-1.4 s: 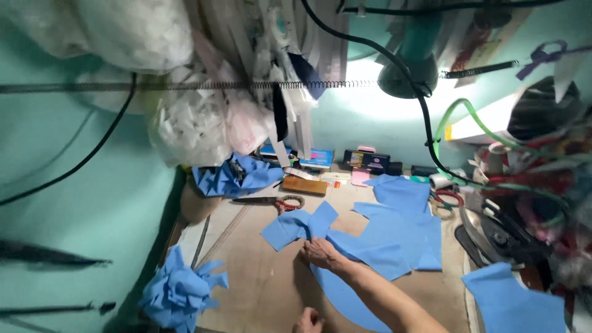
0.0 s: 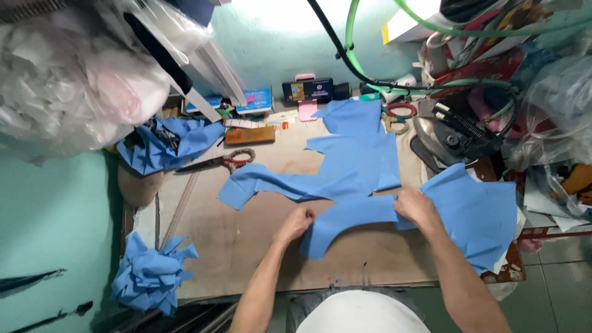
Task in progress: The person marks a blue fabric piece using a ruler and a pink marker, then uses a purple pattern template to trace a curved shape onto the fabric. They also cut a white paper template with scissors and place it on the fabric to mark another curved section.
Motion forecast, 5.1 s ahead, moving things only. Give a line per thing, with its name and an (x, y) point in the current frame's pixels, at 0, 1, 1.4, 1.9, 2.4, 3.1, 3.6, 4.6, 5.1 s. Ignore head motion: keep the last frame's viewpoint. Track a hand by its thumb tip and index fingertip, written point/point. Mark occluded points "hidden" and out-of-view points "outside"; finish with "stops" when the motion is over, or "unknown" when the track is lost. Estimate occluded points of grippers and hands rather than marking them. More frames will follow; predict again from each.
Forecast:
short clear ruler: hidden (313, 264) (316, 266) (305, 274) (314, 265) stops
pink tailor's chalk: hidden (359, 247) (362, 249) (367, 252) (371, 254) (365, 248) (353, 245) (344, 231) (329, 237)
left hand: (313, 220)/(315, 218) (319, 255)/(310, 246) (323, 257)/(315, 250) (310, 256)/(308, 251) (324, 253)/(316, 246) stops
right hand: (395, 202)/(400, 205) (351, 246)/(350, 245) (344, 259)/(344, 256) (347, 304)/(350, 303) (357, 262)/(358, 260) (351, 256)/(355, 254) (345, 245)/(347, 246) (343, 231)/(342, 231) (329, 239)/(330, 237)

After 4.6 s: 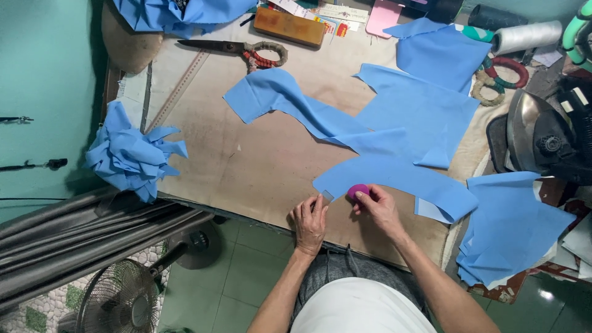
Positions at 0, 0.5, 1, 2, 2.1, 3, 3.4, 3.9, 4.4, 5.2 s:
short clear ruler: (312, 213) (312, 213) (312, 213) (300, 202) (300, 202) (299, 201) (295, 190) (320, 196) stops
pink tailor's chalk: (358, 193) (339, 193) (338, 195) (341, 191) (338, 190) (334, 186) (377, 208) (359, 215) stops
left hand: (326, 207)/(322, 195) (326, 206)/(322, 195) (327, 206)/(322, 194) (313, 196)/(309, 184) (312, 195)/(309, 183) (313, 195)/(306, 185) (299, 178)/(295, 178) (340, 207)/(310, 182) stops
right hand: (357, 194)/(355, 192) (337, 196)/(339, 194) (339, 201)/(340, 198) (340, 193)/(343, 196) (339, 192)/(343, 195) (331, 188)/(331, 186) (377, 209)/(377, 208) (357, 216)/(356, 215) (358, 217)/(355, 215) (360, 211)/(358, 211)

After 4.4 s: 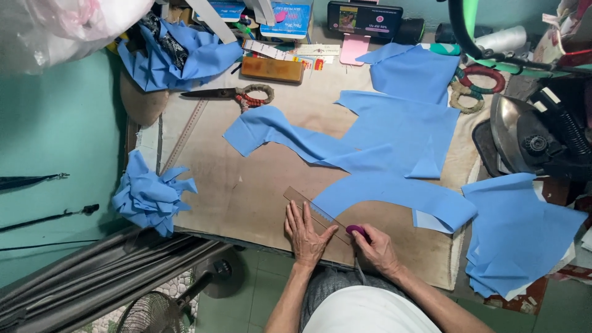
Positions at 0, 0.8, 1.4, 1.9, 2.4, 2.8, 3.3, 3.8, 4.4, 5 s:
curved blue fabric strip: (395, 190) (395, 190) (395, 190) (395, 190) (395, 190) (395, 190) (395, 190) (395, 190) (402, 192) (341, 182)
short clear ruler: (318, 215) (317, 214) (317, 213) (314, 213) (314, 213) (312, 213) (309, 213) (290, 219) (265, 217) (265, 217)
pink tailor's chalk: (356, 231) (357, 227) (353, 212) (339, 212) (336, 212) (333, 214) (308, 197) (385, 243) hidden hidden
left hand: (337, 225)/(305, 202) (338, 225)/(306, 202) (339, 225)/(306, 201) (339, 224)/(306, 200) (338, 225)/(305, 201) (335, 224)/(305, 202) (337, 224)/(305, 202) (309, 226)/(276, 204) (343, 202)/(331, 189) (274, 175)/(276, 168)
right hand: (355, 234)/(353, 232) (355, 228)/(355, 227) (354, 214)/(353, 216) (336, 214)/(336, 213) (336, 215)/(336, 213) (334, 217)/(335, 214) (310, 200)/(311, 198) (387, 245)/(383, 242) (449, 212)/(465, 204) (385, 213)/(392, 219)

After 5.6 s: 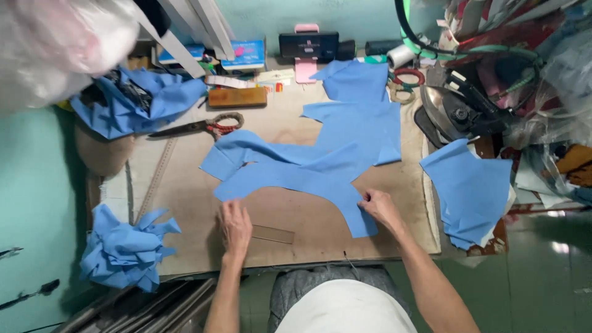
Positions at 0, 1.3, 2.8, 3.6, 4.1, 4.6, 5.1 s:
curved blue fabric strip: (310, 179) (296, 176) stops
short clear ruler: (261, 233) (376, 258) (374, 291) (364, 264) (361, 258) stops
pink tailor's chalk: hidden (394, 207) hidden (400, 215) (398, 214) (397, 215) (389, 219)
left hand: (243, 209)/(241, 201) (381, 265)/(368, 254) (333, 311)/(321, 308) (367, 251)/(352, 245) (364, 248)/(351, 243) stops
right hand: (359, 205)/(366, 207) (383, 214)/(386, 214) (402, 257)/(403, 260) (392, 228)/(391, 222) (390, 225)/(387, 220) (389, 227)/(386, 223) (387, 221)/(383, 214)

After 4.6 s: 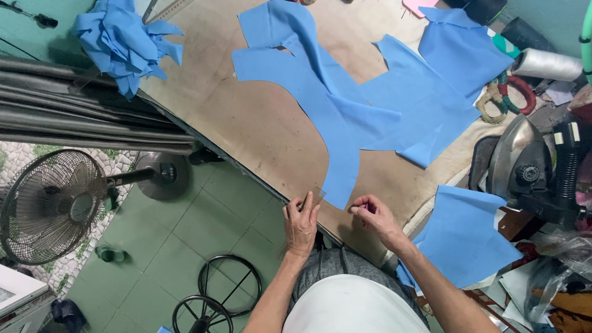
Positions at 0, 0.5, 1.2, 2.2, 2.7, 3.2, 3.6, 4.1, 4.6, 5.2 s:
short clear ruler: (306, 211) (307, 210) (306, 209) (319, 220) (319, 218) (320, 218) (319, 218) (319, 217) (325, 201) (319, 196)
pink tailor's chalk: (370, 207) (360, 203) (327, 190) (371, 205) (369, 202) (361, 201) (342, 197) (345, 200) (374, 208) (367, 208)
left hand: (318, 207)/(311, 194) (317, 206)/(311, 194) (316, 206)/(309, 194) (328, 216)/(322, 204) (330, 215)/(322, 203) (331, 214)/(323, 202) (331, 215)/(324, 202) (331, 214)/(323, 201) (304, 184)/(301, 186) (342, 214)/(309, 185)
right hand: (353, 210)/(354, 205) (356, 203)/(358, 196) (325, 194)/(325, 190) (369, 206)/(368, 206) (368, 203)/(368, 201) (359, 203)/(359, 200) (341, 199)/(340, 197) (344, 206)/(345, 202) (373, 211)/(372, 209) (365, 210)/(363, 208)

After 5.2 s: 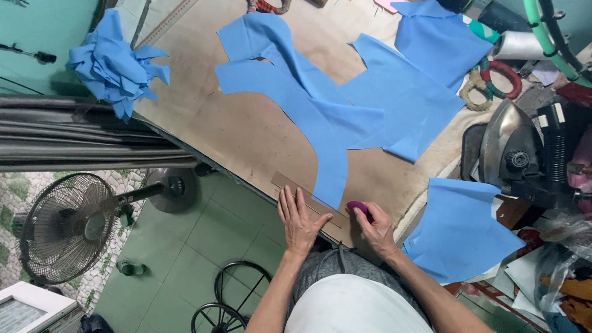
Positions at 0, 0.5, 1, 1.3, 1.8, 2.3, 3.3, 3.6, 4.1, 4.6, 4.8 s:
short clear ruler: (310, 199) (310, 198) (310, 197) (309, 196) (309, 195) (304, 196) (283, 187) (276, 189) (243, 150) (185, 57) (177, 66)
pink tailor's chalk: (357, 207) (357, 206) (357, 206) (351, 203) (340, 203) (323, 195) (380, 220) (366, 211) (352, 205) hidden hidden
left hand: (334, 215)/(299, 189) (336, 211)/(299, 188) (335, 211)/(300, 187) (335, 210)/(300, 187) (335, 210)/(300, 187) (331, 210)/(298, 188) (294, 195)/(282, 175) (276, 193)/(279, 176) (236, 149)/(238, 144) (200, 65)/(191, 47) (238, 78)/(226, 61)
right hand: (355, 209)/(353, 207) (356, 206)/(355, 206) (357, 206)/(355, 206) (349, 205)/(348, 202) (342, 207)/(341, 204) (323, 200)/(323, 197) (379, 219)/(375, 213) (370, 206)/(367, 204) (344, 197)/(352, 200) (334, 196)/(336, 198) (332, 189)/(334, 195)

